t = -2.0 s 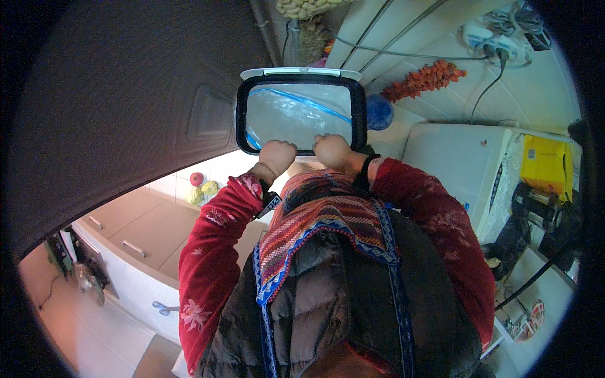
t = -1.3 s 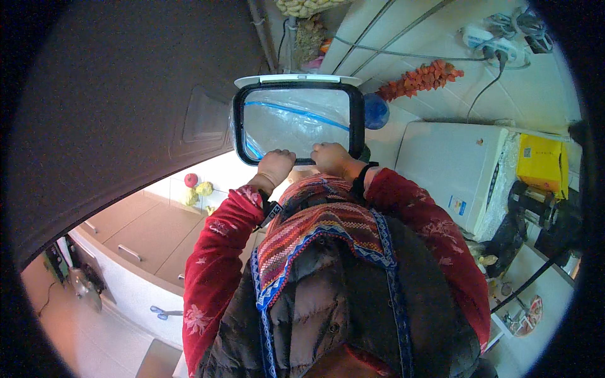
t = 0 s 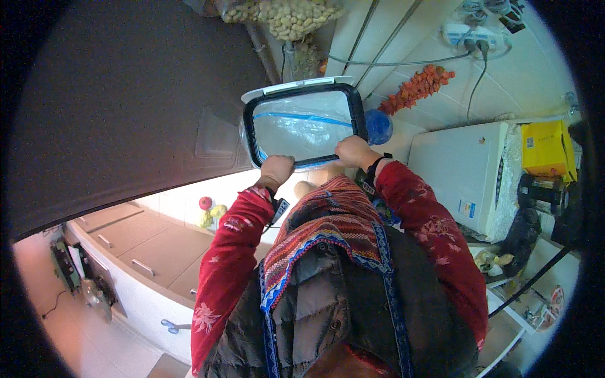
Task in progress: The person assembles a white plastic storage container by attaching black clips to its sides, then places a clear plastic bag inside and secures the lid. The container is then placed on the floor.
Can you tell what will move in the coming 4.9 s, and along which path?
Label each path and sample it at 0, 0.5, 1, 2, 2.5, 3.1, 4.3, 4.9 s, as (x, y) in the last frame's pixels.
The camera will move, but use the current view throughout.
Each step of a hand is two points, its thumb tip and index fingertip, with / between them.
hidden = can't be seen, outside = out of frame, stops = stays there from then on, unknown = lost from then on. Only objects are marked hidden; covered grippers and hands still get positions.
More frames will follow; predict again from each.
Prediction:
white bin with black rim and hinged lid: (304, 124) (309, 130) (306, 129) (317, 129) (316, 130) (315, 128) (325, 133) (321, 128)
clear plastic bag with blue drawstring: (303, 127) (308, 135) (298, 139) (307, 135) (312, 148) (312, 142) (324, 134) (320, 131)
left hand: (292, 169)/(288, 165) (299, 185)/(289, 181) (302, 185)/(292, 182) (271, 138)/(253, 110) (269, 138)/(257, 111) (274, 138)/(261, 109) (305, 183)/(303, 175) (296, 175)/(292, 174)
right hand: (341, 160)/(345, 155) (331, 148)/(336, 144) (319, 103)/(312, 105) (325, 140)/(320, 127) (306, 143)/(300, 126) (303, 140)/(295, 123) (372, 133)/(383, 120) (370, 127)/(380, 118)

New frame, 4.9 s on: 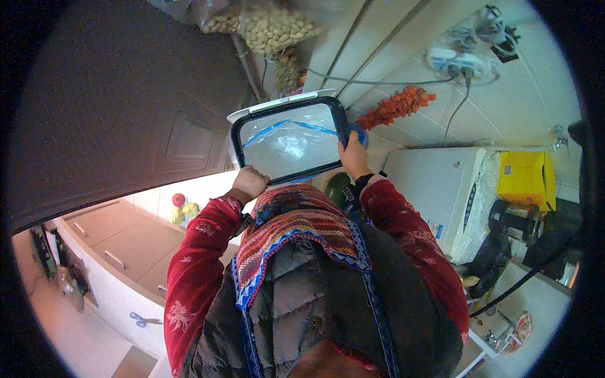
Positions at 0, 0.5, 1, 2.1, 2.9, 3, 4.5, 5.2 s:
white bin with black rim and hinged lid: (290, 140) (293, 139) (272, 164) (291, 136) (278, 136) (277, 136) (267, 101) (276, 96)
clear plastic bag with blue drawstring: (289, 143) (298, 140) (264, 175) (289, 138) (276, 139) (274, 141) (250, 130) (257, 120)
left hand: (262, 184)/(258, 183) (291, 177)/(293, 153) (330, 223)/(346, 178) (244, 159)/(242, 155) (236, 146)/(233, 145) (236, 146)/(233, 144) (230, 105)/(225, 104) (239, 126)/(230, 118)
right hand: (339, 143)/(351, 134) (390, 90)/(375, 82) (405, 29)/(383, 16) (339, 156)/(349, 151) (300, 102)/(301, 99) (300, 107)/(301, 104) (327, 115)/(330, 112) (347, 110)/(340, 111)

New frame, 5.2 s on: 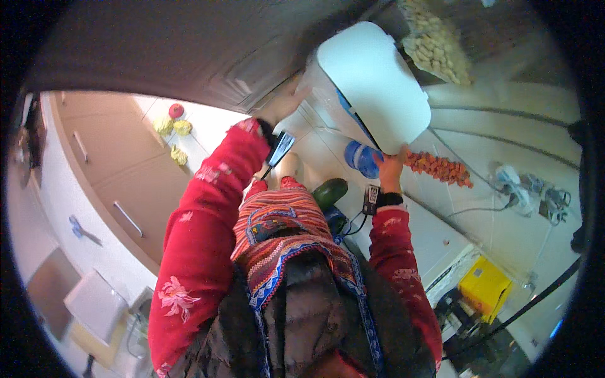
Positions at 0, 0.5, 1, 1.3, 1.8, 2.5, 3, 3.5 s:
white bin with black rim and hinged lid: (364, 93) (366, 105) (366, 105) (366, 105) (366, 105) hidden hidden hidden
clear plastic bag with blue drawstring: (336, 102) (343, 118) (343, 118) (343, 118) hidden hidden hidden hidden
loose cabbage leaf: (178, 155) (178, 155) (178, 155) (178, 155) (178, 155) (178, 155) (174, 152) (197, 132)
small pale green cabbage head: (182, 127) (182, 127) (182, 127) (182, 127) (182, 127) (182, 127) (182, 127) (190, 116)
left hand: (308, 92)/(300, 75) (227, 206)/(234, 206) (235, 216)/(241, 217) (224, 207)/(234, 202) (240, 184)/(247, 180) (194, 158)/(187, 168) (178, 153)/(175, 159) (199, 141)/(197, 138)
right hand: (404, 147)/(395, 141) (311, 199)/(321, 200) (258, 192)/(265, 191) (237, 179)/(243, 177) (232, 157)/(238, 153) (196, 139)/(196, 121) (182, 132)/(185, 122) (196, 115)/(193, 115)

